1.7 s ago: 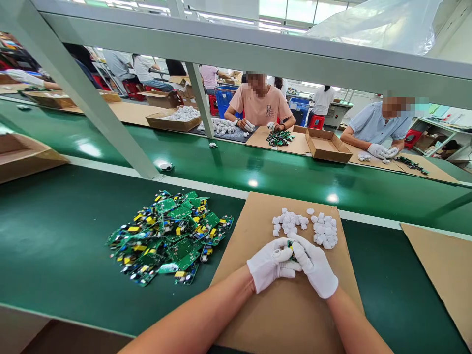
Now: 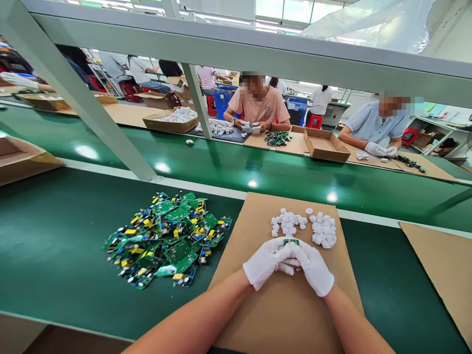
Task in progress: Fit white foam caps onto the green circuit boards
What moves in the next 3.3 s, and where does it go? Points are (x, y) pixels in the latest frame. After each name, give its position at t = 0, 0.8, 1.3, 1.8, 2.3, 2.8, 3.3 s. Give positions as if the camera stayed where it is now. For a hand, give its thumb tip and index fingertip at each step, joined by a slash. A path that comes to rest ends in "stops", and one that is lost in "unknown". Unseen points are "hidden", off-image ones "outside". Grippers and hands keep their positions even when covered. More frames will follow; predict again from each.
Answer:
green circuit board: (291, 242) (292, 241) (294, 243) (286, 236) (277, 211) (270, 189) (270, 189)
white foam cap: hidden hidden hidden (289, 243) (278, 212) (269, 186) (269, 186)
left hand: (298, 245)/(303, 252) (297, 250)/(300, 251) (297, 247)/(304, 248) (292, 243)/(294, 238) unknown
right hand: (295, 244)/(283, 248) (293, 243)/(282, 247) (292, 245)/(284, 246) (296, 243)/(289, 229) (288, 248)/(281, 242) (299, 239)/(293, 227) (296, 242)/(293, 233)

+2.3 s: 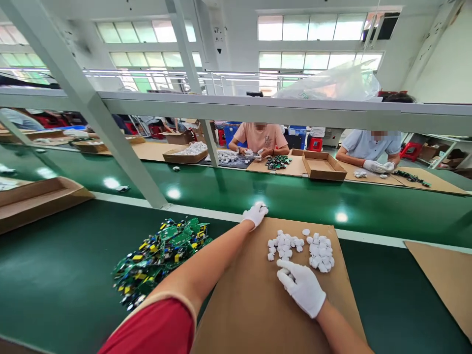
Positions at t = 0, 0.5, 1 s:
green circuit board: (264, 232) (258, 212) (258, 212)
white foam cap: (264, 233) (257, 209) (257, 209)
right hand: (283, 273)/(276, 267) (293, 262)/(288, 250) (291, 267)/(288, 256)

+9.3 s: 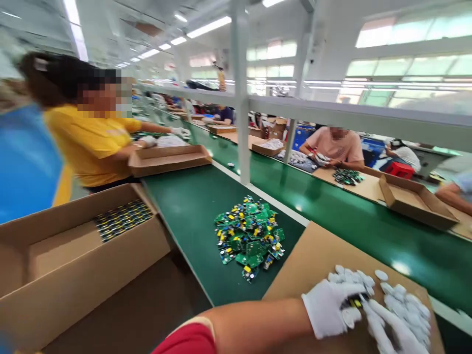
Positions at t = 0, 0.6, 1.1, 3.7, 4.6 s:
green circuit board: (355, 300) (362, 301) (362, 297) (359, 297) (367, 296)
left hand: (362, 322)/(378, 300) (370, 320)/(373, 299) (375, 311)/(373, 308) (365, 309)/(373, 304) (367, 296)/(373, 315)
right hand: (372, 315)/(369, 300) (373, 320)/(364, 305) (367, 315)/(361, 299) (346, 291)/(341, 284) (364, 307)/(353, 297)

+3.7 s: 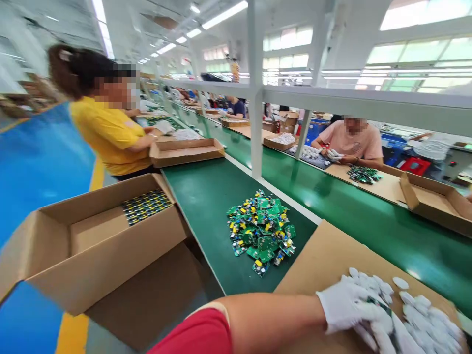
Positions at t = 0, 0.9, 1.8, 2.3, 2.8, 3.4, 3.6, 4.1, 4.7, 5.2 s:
green circuit board: (380, 306) (391, 307) (393, 315) (394, 311) (393, 310) (358, 230) (354, 229) (343, 226) stops
white foam cap: hidden (393, 318) (399, 329) (394, 323) (398, 322) (365, 259) (358, 247) (346, 224) stops
left hand: (386, 320)/(395, 315) (391, 308)/(397, 327) (405, 331)/(402, 343) (384, 305)/(395, 328) (402, 329)/(405, 334) (366, 239)/(355, 224) (361, 233)/(353, 225) (333, 247)/(336, 238) (294, 253)/(297, 245) (372, 270)/(380, 283)
right hand: (363, 297)/(357, 289) (386, 318)/(372, 305) (401, 320)/(371, 304) (395, 318)/(372, 304) (375, 318)/(370, 306) (375, 316)/(375, 288) (375, 320)/(365, 299) (391, 315)/(386, 304) (427, 323)/(415, 328) (397, 318)/(395, 309)

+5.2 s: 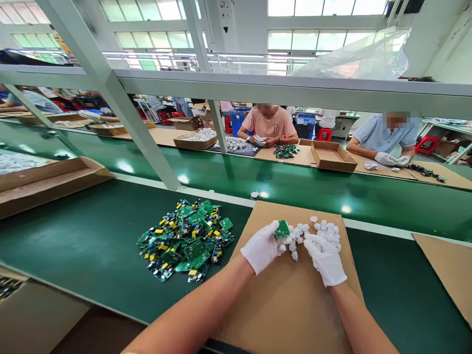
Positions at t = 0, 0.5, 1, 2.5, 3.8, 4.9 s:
green circuit board: (282, 230) (278, 238) (280, 236) (287, 237) (287, 239) (291, 246)
left hand: (278, 220)/(287, 226) (277, 227)/(283, 229) (280, 231)/(288, 230) (288, 238)/(297, 235) (287, 238)/(292, 239) (295, 250)/(300, 238)
right hand: (305, 242)/(306, 237) (310, 238)/(307, 235) (314, 239)/(307, 249) (310, 243)/(308, 234) (308, 246)/(306, 241) (300, 252)/(296, 249)

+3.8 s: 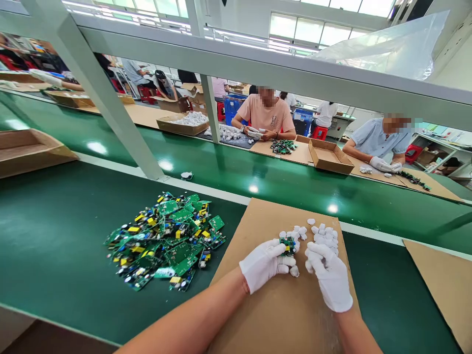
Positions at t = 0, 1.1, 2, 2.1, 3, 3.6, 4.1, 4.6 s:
green circuit board: (288, 246) (291, 252) (288, 248) (290, 252) (297, 257) (299, 260) (299, 263) (296, 264)
left hand: (288, 246)/(293, 246) (296, 259)/(301, 245) (298, 253)/(300, 254) (299, 253)/(301, 253) (306, 273)/(307, 257) (305, 277)/(309, 257) (297, 258)/(304, 254) (298, 262)/(303, 263)
right hand: (310, 254)/(307, 248) (300, 259)/(296, 256) (294, 266)/(291, 248) (299, 258)/(304, 236) (296, 256)/(290, 247) (298, 256)/(293, 246) (307, 253)/(293, 241) (295, 260)/(290, 245)

